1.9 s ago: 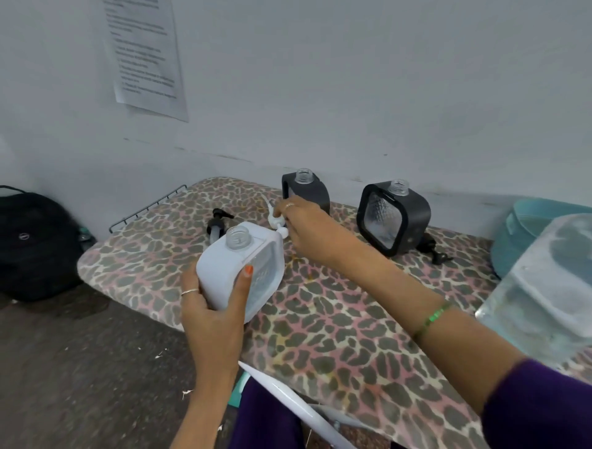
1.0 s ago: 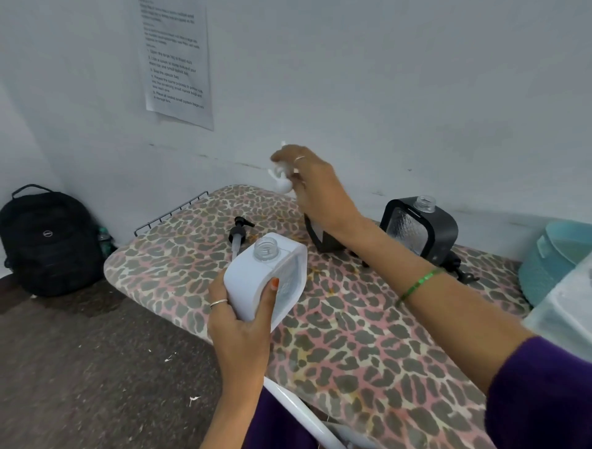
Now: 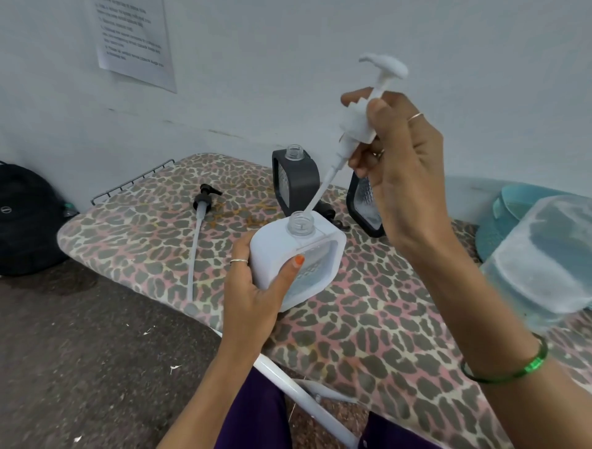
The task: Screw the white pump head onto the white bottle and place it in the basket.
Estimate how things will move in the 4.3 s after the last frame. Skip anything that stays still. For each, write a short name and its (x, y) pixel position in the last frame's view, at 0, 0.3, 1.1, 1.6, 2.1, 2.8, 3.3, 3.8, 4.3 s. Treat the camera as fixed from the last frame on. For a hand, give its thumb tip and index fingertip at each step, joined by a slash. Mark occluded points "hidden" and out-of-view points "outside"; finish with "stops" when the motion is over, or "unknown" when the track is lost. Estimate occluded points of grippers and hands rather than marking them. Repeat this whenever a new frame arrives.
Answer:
white pump head: (359, 121) (314, 173) (298, 213) stops
right hand: (370, 105)/(341, 108) (320, 159)/(299, 163) (299, 204)/(284, 199) (285, 231)/(296, 209) (295, 226)/(290, 208) (291, 231)/(295, 210) (294, 226)/(285, 202) (284, 223)/(290, 194) (289, 229)/(296, 207)

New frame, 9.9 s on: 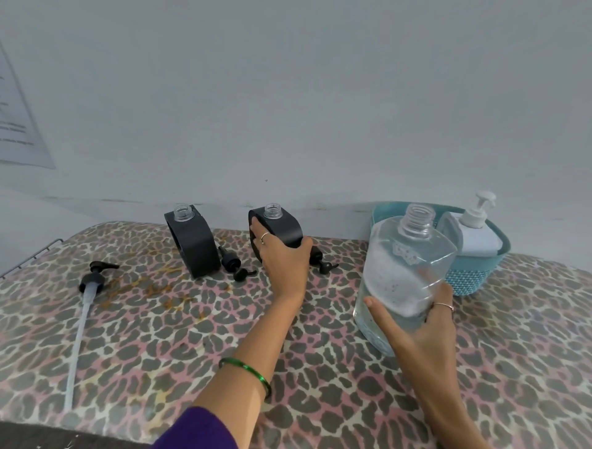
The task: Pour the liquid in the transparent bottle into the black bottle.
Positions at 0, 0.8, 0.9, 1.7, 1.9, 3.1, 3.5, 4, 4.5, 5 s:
large transparent bottle: (405, 278) (408, 277) (412, 276) (399, 266) (397, 264) (391, 257) (389, 257) (390, 251) stops
black square bottle: (276, 231) (293, 313) stops
left hand: (308, 236)/(255, 207) (308, 349)/(295, 296) (316, 352)/(297, 303) (315, 349)/(296, 303) (305, 350)/(292, 294) (301, 346)/(291, 290) stops
right hand: (370, 305)/(413, 267) (364, 305)/(408, 261) (368, 306)/(411, 263) (403, 305)/(419, 245) (405, 300)/(414, 242) (416, 277)/(408, 228) (421, 273)/(406, 226) (417, 263)/(409, 219) (418, 265)/(409, 219) (424, 264)/(409, 216)

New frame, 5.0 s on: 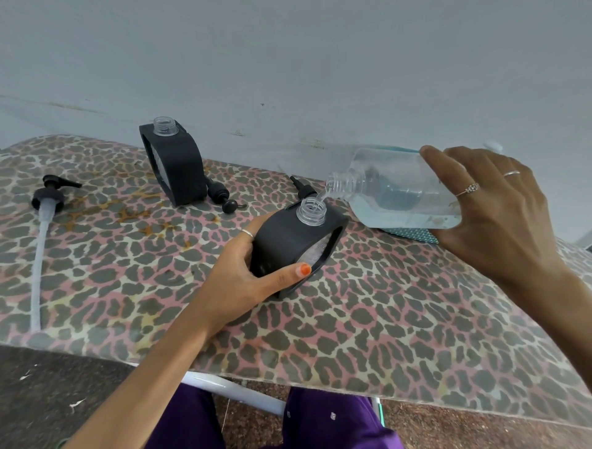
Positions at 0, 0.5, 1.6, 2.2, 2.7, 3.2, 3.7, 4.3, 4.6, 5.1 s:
large transparent bottle: (400, 188) (402, 186) (405, 184) (404, 184) (406, 183) (405, 183) (405, 181) stops
left hand: (308, 269)/(296, 218) (308, 268)/(295, 216) (303, 260)/(294, 220) (296, 258)/(294, 220) (303, 252)/(296, 218) (299, 255)/(296, 218) (305, 252)/(297, 221) (296, 256)/(295, 221) (297, 257)/(297, 220) (303, 252)/(295, 219)
right hand: (434, 204)/(432, 151) (436, 201)/(436, 148) (442, 199)/(438, 141) (447, 194)/(439, 141) (448, 195)/(439, 140) (449, 196)/(438, 138) (452, 193)/(438, 136) (450, 192)/(438, 134) (455, 191)/(440, 133) (457, 188)/(440, 131)

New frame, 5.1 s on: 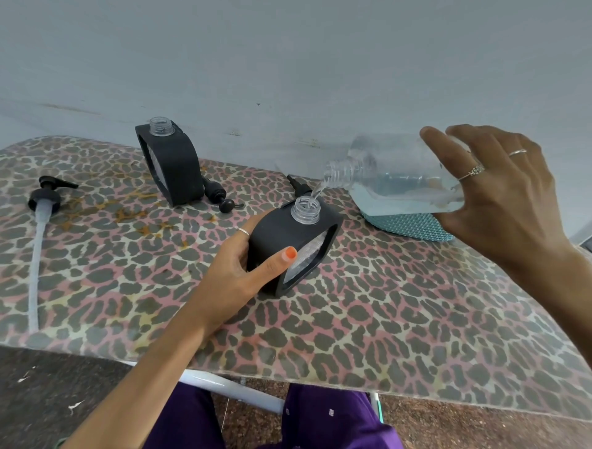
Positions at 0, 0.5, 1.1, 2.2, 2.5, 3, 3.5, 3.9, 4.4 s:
right hand: (451, 185)/(433, 128) (450, 185)/(433, 130) (450, 185)/(432, 128) (450, 181)/(435, 126) (451, 181)/(436, 126) (449, 180)/(437, 126) (450, 177)/(438, 123) (454, 177)/(439, 122) (453, 175)/(441, 119)

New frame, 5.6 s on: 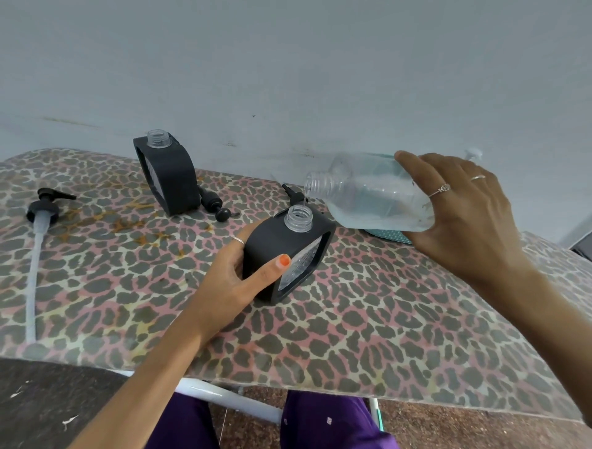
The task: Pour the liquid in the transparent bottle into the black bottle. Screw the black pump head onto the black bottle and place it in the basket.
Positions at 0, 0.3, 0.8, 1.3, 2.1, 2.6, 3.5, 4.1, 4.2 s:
large transparent bottle: (375, 192) (386, 180) (449, 229) (442, 228) stops
black square bottle: (289, 254) (289, 255) (291, 251) (273, 252) (250, 254) (250, 254) (250, 257) (250, 251) (251, 251)
black pump head: (296, 197) (296, 197) (296, 197) (296, 197) (296, 196) (352, 160) (258, 202) (260, 208) (259, 208)
left hand: (290, 259)/(286, 225) (290, 263)/(285, 232) (299, 290)/(287, 243) (277, 274)/(261, 225) (258, 269)/(236, 225) (253, 271)/(236, 226) (256, 272)/(239, 227) (253, 265)/(240, 221) (254, 265)/(241, 219)
right hand: (399, 207)/(404, 155) (383, 220)/(405, 158) (403, 248)/(450, 217) (504, 260)/(531, 238) (299, 202)/(290, 194) (341, 172)/(340, 143) (250, 210)/(259, 194) (265, 223)/(249, 190) (259, 224)/(249, 194)

